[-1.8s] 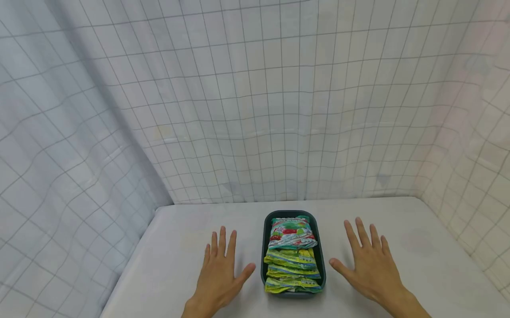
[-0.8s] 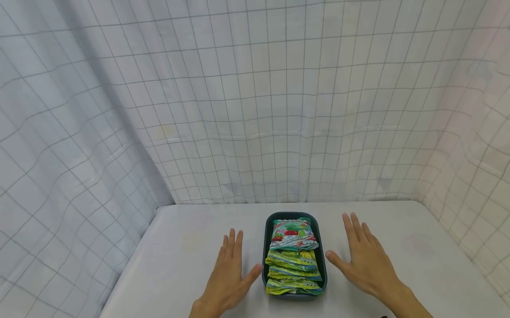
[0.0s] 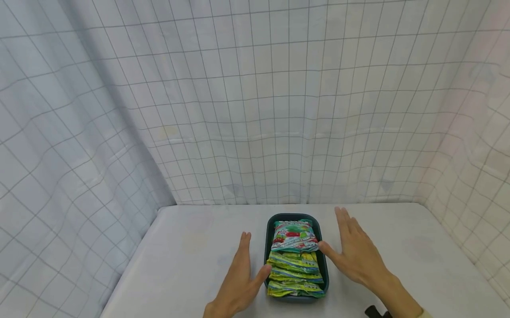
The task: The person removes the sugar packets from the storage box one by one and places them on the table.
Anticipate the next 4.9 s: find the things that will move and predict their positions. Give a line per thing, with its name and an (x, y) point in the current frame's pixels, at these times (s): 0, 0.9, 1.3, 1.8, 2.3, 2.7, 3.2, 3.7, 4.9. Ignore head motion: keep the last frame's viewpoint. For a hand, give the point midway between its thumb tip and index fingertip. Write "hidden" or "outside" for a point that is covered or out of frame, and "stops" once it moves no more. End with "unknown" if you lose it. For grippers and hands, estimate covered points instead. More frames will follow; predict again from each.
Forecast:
left hand: (251, 245) (255, 249) (258, 251) (262, 251) (266, 252) (267, 254) (267, 256) (268, 257) (272, 257)
right hand: (320, 225) (310, 217) (306, 215) (301, 213) (297, 217) (293, 221) (293, 227) (291, 229) (287, 230)

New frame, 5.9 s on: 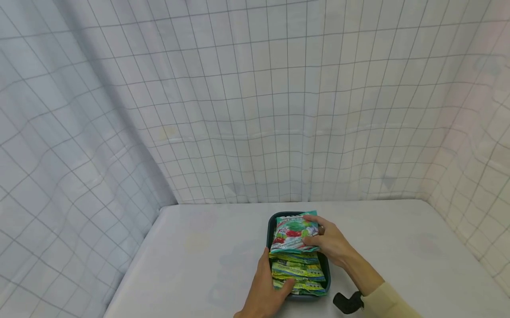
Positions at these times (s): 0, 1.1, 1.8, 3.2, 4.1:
teal Fox's candy packet: (295, 232) (317, 223) (335, 223) (345, 237) (344, 240)
right hand: (294, 226) (317, 218) (336, 220) (346, 233) (343, 237)

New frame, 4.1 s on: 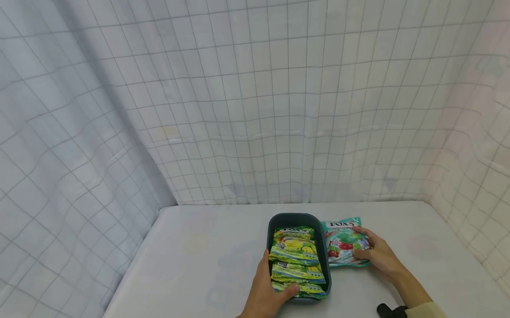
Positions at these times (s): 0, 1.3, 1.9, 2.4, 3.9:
right hand: (344, 239) (347, 217) (328, 214) (314, 211) (296, 224)

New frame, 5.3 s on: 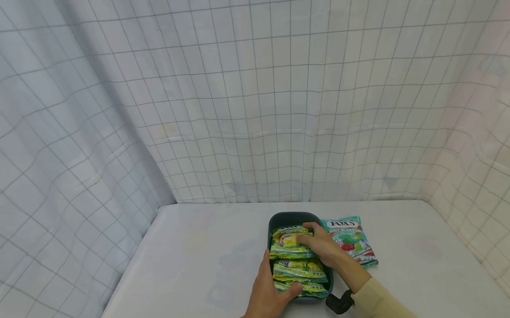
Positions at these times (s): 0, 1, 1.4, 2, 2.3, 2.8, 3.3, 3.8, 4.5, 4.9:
green-yellow Fox's candy packet: (292, 243) (293, 242) (298, 237) (307, 233) (312, 231) (322, 226) (337, 223) (351, 223) (374, 225) (384, 224)
right hand: (291, 230) (291, 231) (297, 227) (305, 224) (311, 222) (321, 217) (337, 216) (351, 214) (372, 216) (381, 215)

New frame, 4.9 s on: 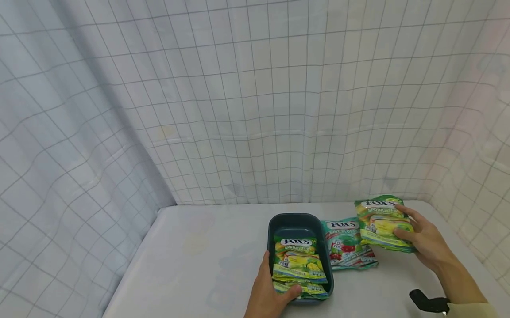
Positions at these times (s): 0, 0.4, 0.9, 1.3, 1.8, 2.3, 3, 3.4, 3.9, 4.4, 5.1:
green-yellow Fox's candy packet: (384, 224) (391, 224) (396, 227) (397, 233) (395, 236) stops
right hand: (382, 216) (390, 217) (396, 220) (394, 224) (394, 227) (395, 230) (399, 224) (391, 219) (377, 215) (368, 210) (346, 208)

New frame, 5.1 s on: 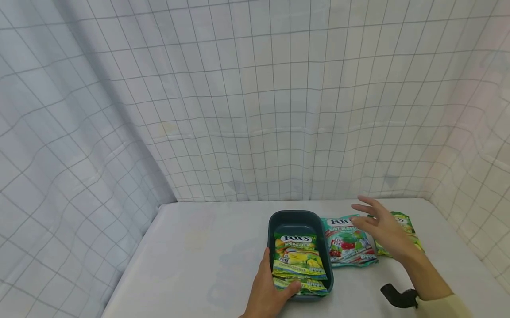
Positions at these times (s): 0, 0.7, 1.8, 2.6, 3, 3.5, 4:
right hand: (346, 205) (328, 208) (305, 223) (294, 234) (292, 240) (294, 239) (300, 238)

